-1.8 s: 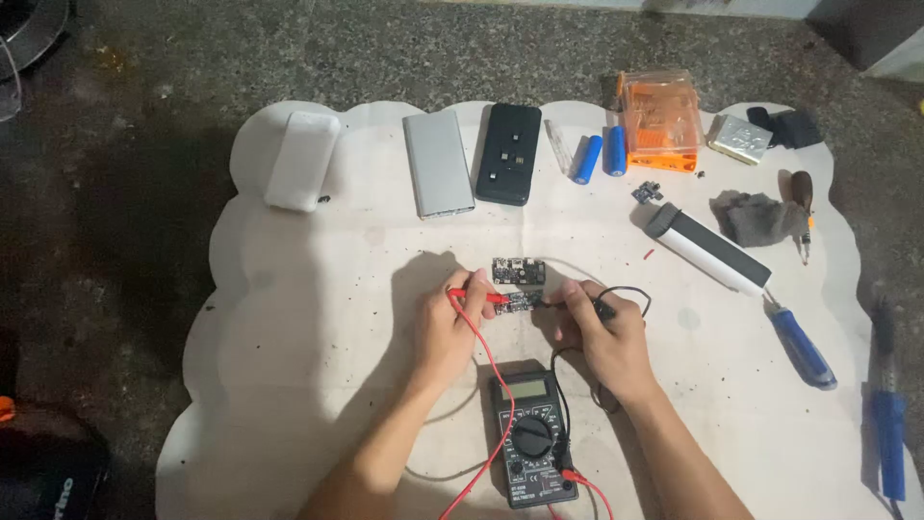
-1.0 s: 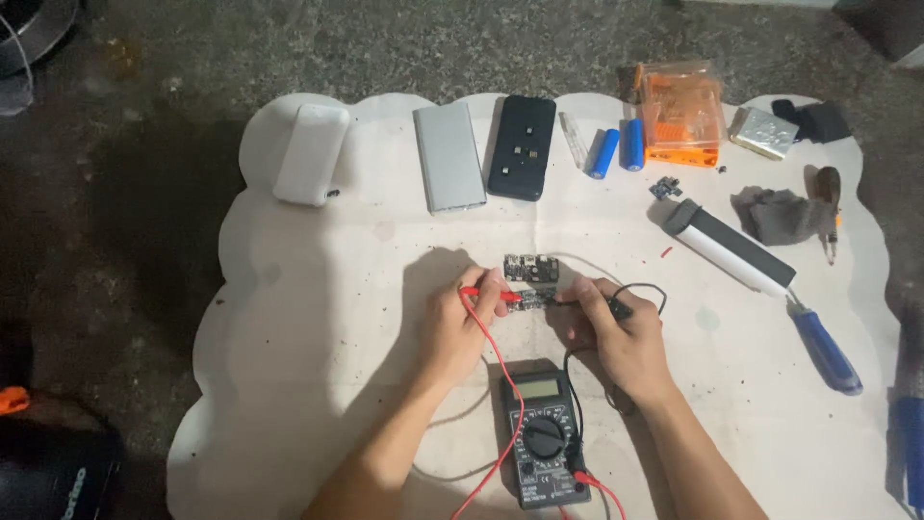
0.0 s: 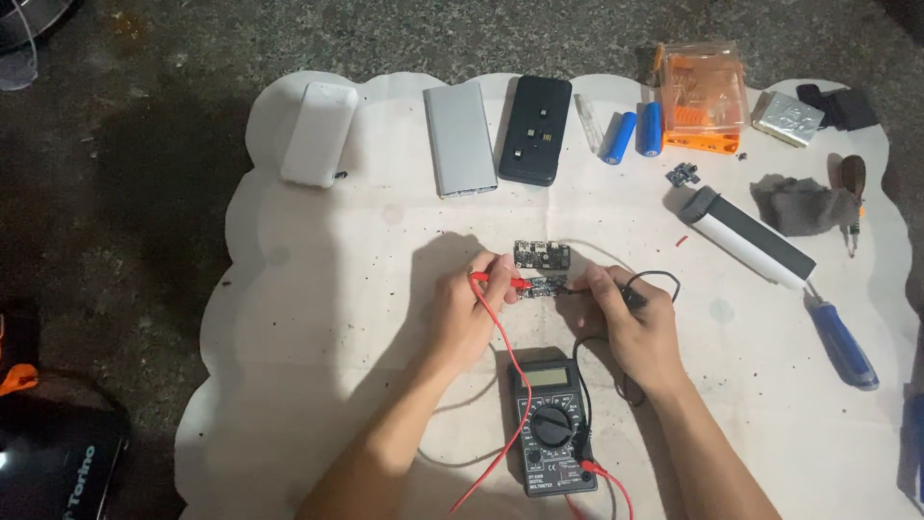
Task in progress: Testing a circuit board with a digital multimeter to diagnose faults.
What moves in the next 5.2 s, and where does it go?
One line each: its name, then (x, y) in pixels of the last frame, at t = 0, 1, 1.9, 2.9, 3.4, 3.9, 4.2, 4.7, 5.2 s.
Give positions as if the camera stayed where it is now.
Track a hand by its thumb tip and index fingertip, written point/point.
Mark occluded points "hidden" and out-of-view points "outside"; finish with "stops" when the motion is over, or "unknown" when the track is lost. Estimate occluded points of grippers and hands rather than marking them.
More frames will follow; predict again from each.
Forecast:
black multimeter probe: (611, 293) (610, 292) (609, 293) (622, 298) (607, 293) (621, 300) (600, 294) (591, 298) (596, 302)
right hand: (590, 270)/(570, 291) (591, 271)/(570, 292) (588, 273)/(566, 292) (613, 269)/(585, 290) (587, 274)/(571, 286) (604, 275)/(581, 289) (580, 272)/(563, 288) (573, 275)/(556, 294) (576, 278)/(565, 307)

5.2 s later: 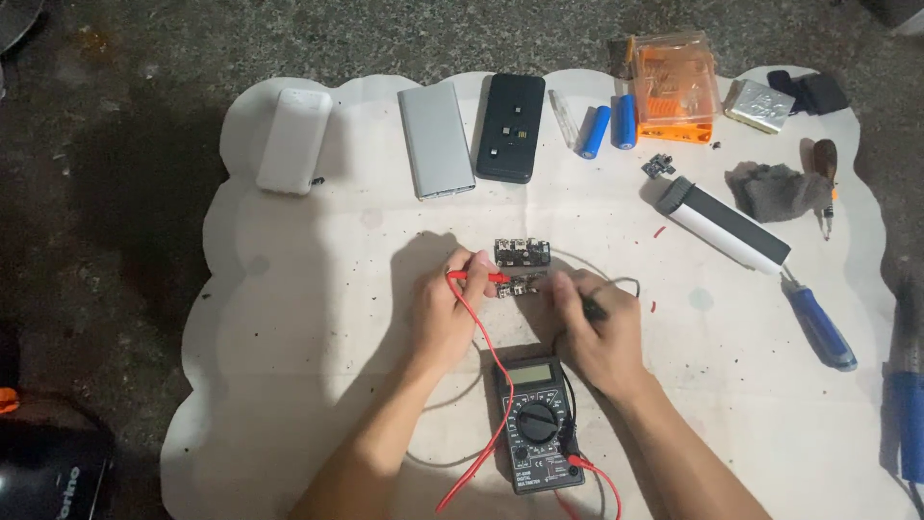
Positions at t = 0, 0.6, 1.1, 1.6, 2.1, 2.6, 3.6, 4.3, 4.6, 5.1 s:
black multimeter probe: (576, 299) (568, 300) (569, 302) (571, 300) (541, 329) (529, 335) (546, 320) (534, 334) (525, 338) (541, 328)
black digital multimeter: (539, 422) (539, 422) (539, 422) (539, 422) (536, 428) (536, 442) (537, 446) stops
right hand: (555, 276)/(547, 305) (549, 284)/(551, 310) (543, 279)/(540, 304) (547, 274)/(540, 300) (516, 312)/(518, 307) (513, 325)/(504, 301) (520, 306)/(514, 302) (508, 329)/(508, 312) (512, 339)/(515, 324) (520, 313)/(515, 319)

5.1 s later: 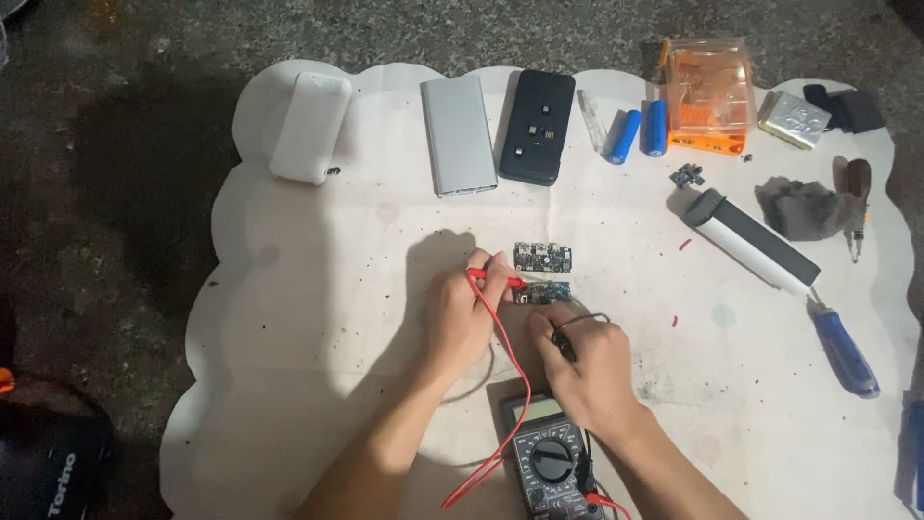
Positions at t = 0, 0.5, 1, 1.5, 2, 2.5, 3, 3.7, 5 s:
red multimeter probe: (497, 279) (497, 279) (498, 280) (497, 281) (496, 279) (498, 279) (517, 284) (520, 285) (492, 280)
black multimeter probe: (559, 338) (544, 346) (540, 344) (537, 339) (547, 346) (633, 284) (613, 287) (612, 288) (621, 286)
left hand: (500, 260)/(506, 293) (498, 259)/(508, 287) (498, 260)/(508, 291) (500, 263)/(508, 285) (497, 258)/(508, 282) (503, 257)/(513, 279) (528, 267)/(532, 285) (532, 271)/(533, 287) (495, 252)/(507, 283)
right hand: (538, 322)/(531, 327) (526, 347)/(530, 343) (515, 355)/(538, 350) (517, 364)/(537, 351) (519, 355)/(528, 353) (617, 267)/(607, 283) (587, 284)/(583, 284) (589, 280)/(584, 295) (598, 277)/(583, 291)

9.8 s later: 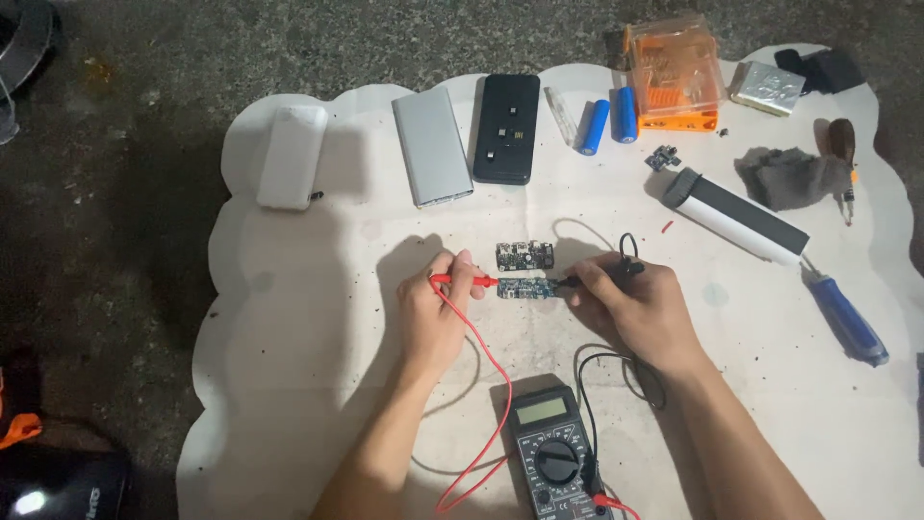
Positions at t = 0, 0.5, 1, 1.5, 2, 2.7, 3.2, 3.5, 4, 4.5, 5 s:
left hand: (466, 252)/(479, 283) (465, 255)/(482, 283) (467, 255)/(481, 282) (467, 254)/(482, 282) (466, 254)/(481, 283) (474, 257)/(484, 279) (472, 257)/(477, 262) (471, 254)/(480, 273) (474, 256)/(479, 280) (497, 270)/(484, 295) (478, 258)/(483, 273)

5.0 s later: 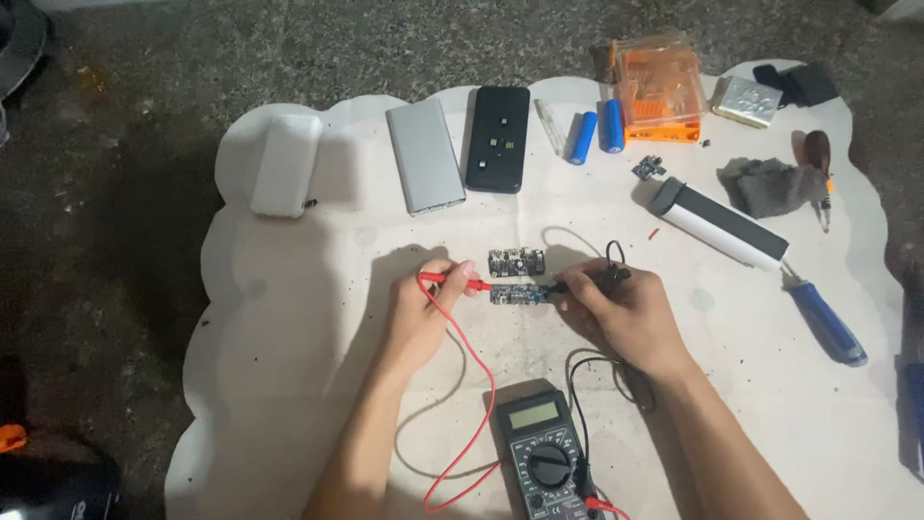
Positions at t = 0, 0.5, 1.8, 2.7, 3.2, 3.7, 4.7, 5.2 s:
red multimeter probe: (455, 282) (455, 282) (454, 284) (455, 285) (455, 285) (456, 286) (464, 294) (477, 296)
left hand: (470, 265)/(475, 280) (464, 262)/(476, 283) (462, 264)/(469, 287) (463, 262)/(469, 287) (466, 263)/(470, 289) (465, 262)/(470, 289) (482, 275)/(471, 297) (492, 276)/(485, 296)

